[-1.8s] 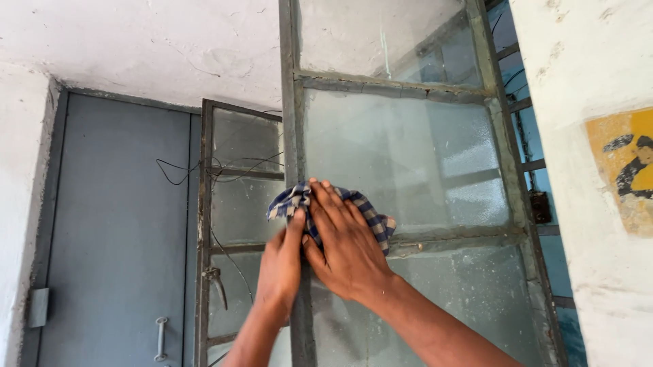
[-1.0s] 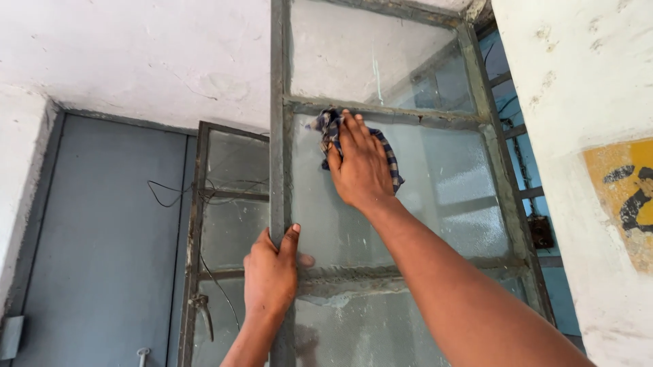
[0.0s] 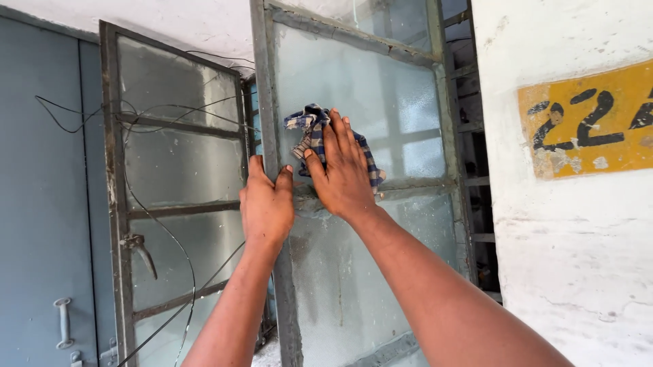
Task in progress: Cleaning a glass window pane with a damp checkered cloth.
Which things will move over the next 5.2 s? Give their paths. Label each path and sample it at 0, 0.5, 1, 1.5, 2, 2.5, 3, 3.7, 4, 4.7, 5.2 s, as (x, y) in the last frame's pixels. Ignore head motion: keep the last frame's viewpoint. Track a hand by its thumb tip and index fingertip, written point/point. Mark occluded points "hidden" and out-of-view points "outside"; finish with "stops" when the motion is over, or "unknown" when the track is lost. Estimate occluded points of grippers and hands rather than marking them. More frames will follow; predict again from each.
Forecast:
blue and beige checkered cloth: (329, 148) (326, 150) (327, 148) (323, 152) (352, 150) (362, 156) (369, 178) (409, 197) (405, 180) (368, 186) (364, 164)
grey metal-framed glass window sash: (365, 189) (356, 187) (359, 188) (364, 186) (365, 191) (365, 195) (359, 198) (331, 225) (326, 225) (329, 231) (342, 248)
left hand: (286, 169)/(273, 162) (283, 167)/(268, 162) (284, 166)/(268, 160) (286, 165)/(270, 159) (291, 168)/(274, 162) (291, 169)/(273, 161) (273, 119)/(255, 124) (248, 241)/(234, 256) (249, 243)/(237, 260) (234, 150)/(203, 146) (261, 144)/(230, 151)
right hand: (310, 152)/(327, 123) (307, 156)/(326, 128) (310, 153)/(329, 125) (317, 164)/(326, 130) (336, 160)/(353, 135) (351, 171)/(368, 148) (376, 189)/(376, 171) (407, 198)/(414, 187) (406, 183)/(413, 176) (361, 195)/(373, 169) (356, 169)/(372, 145)

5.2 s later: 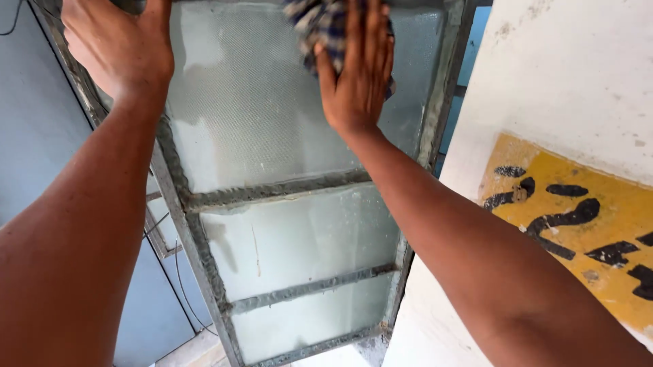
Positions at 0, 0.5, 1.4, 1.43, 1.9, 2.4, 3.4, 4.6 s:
blue and beige checkered cloth: (335, 36) (307, 94) (407, 94) (407, 99) outside outside outside (299, 128)
grey metal-framed glass window sash: (296, 153) (304, 114) (304, 69) (303, 67) outside outside outside hidden
left hand: outside outside (193, 6)/outside (193, 6)/outside (191, 8)/outside (140, 5)/outside (144, 15)/(121, 7) (295, 68)/(284, 51)
right hand: (320, 44)/outside (297, 118)/(304, 76) (394, 96)/(427, 81) (393, 101)/(426, 87) outside outside outside (321, 50)/(312, 51)

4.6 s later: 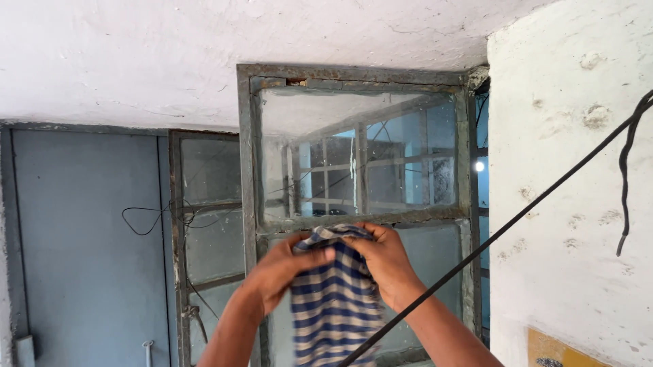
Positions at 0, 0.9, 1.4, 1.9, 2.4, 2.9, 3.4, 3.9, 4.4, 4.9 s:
blue and beige checkered cloth: (335, 294) (318, 266) (310, 253) (326, 226) (318, 199) (329, 214) (316, 198) (338, 163) (391, 117) (296, 167)
grey metal-framed glass window sash: (362, 229) (362, 229) (362, 229) (362, 229) (362, 229) (362, 229) (362, 229) (362, 229) (329, 174) (324, 174)
left hand: (330, 254)/(323, 238) (314, 230)/(309, 211) (288, 220)/(269, 184) (282, 187)/(279, 176) (273, 148)/(272, 140) (284, 163)/(289, 149) (304, 167)/(296, 152) (260, 154)/(228, 131) (253, 152)/(253, 166) (245, 158)/(237, 164)
right hand: (348, 236)/(342, 236) (364, 232)/(359, 252) (336, 216)/(344, 195) (342, 185)/(357, 154) (348, 147)/(357, 145) (343, 177)/(354, 172) (337, 180)/(356, 175) (338, 158)/(345, 123) (386, 114)/(409, 102) (267, 170)/(260, 138)

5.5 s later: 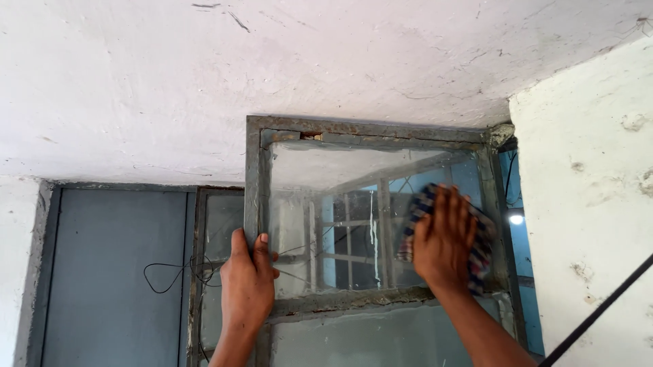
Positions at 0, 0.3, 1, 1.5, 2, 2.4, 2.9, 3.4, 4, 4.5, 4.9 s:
blue and beige checkered cloth: (447, 232) (413, 214) (312, 242) (303, 165) (306, 230) (319, 171) (401, 188) (442, 223) (375, 257) (390, 247) (361, 265)
grey metal-framed glass window sash: (377, 280) (377, 286) (390, 275) (384, 250) (386, 251) (392, 256) (393, 264) (391, 268) (395, 286) (389, 279) (393, 280)
left hand: (263, 234)/(259, 250) (262, 236)/(257, 251) (263, 225)/(256, 232) (262, 222)/(263, 239) (262, 223)/(265, 233) (269, 231)/(267, 248) (271, 234)/(268, 250) (268, 235)/(265, 251) (275, 238)/(270, 252) (282, 237)/(270, 254) (286, 242)/(272, 255)
right hand: (422, 214)/(439, 183) (391, 188)/(412, 165) (268, 261)/(267, 209) (268, 167)/(273, 130) (268, 240)/(274, 198) (289, 175)/(289, 139) (372, 179)/(384, 147) (413, 204)/(444, 183) (346, 264)/(349, 222) (370, 245)/(383, 208) (336, 278)/(337, 236)

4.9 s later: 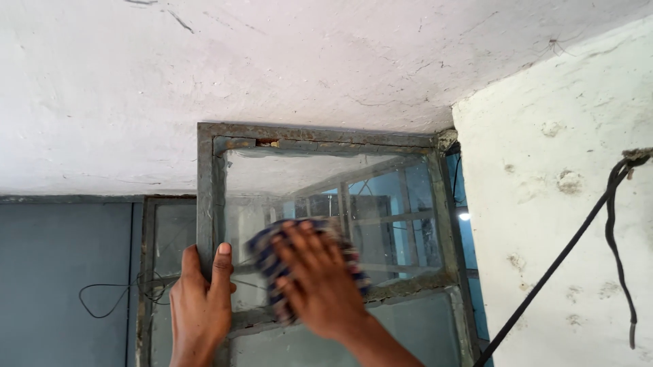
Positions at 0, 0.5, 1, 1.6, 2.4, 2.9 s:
blue and beige checkered cloth: (304, 263) (418, 199) (362, 186) (352, 184) (439, 209) (449, 158)
grey metal-framed glass window sash: (335, 275) (330, 265) (333, 259) (340, 255) stops
left hand: (226, 244)/(211, 259) (242, 255)/(210, 257) (249, 258)/(207, 254) (252, 253)/(221, 255) (252, 260)/(218, 258) (259, 265)/(223, 261)
right hand: (280, 278)/(280, 236) (401, 190)/(421, 173) (337, 177)/(358, 149) (332, 189)/(338, 160) (429, 215)/(444, 199) (445, 154)/(457, 142)

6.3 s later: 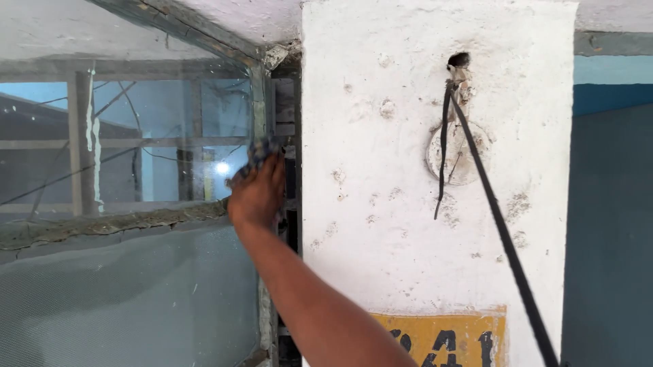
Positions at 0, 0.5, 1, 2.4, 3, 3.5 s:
blue and beige checkered cloth: (259, 161) (265, 149) (243, 132) (259, 125) (236, 88) (241, 91)
grey metal-framed glass window sash: hidden hidden (38, 231) (70, 236) (61, 240) (78, 233)
right hand: (252, 171)/(274, 152) (254, 158)/(283, 140) (242, 142)/(260, 122) (261, 135)/(271, 121) (220, 79)/(229, 67) (237, 99)/(249, 76)

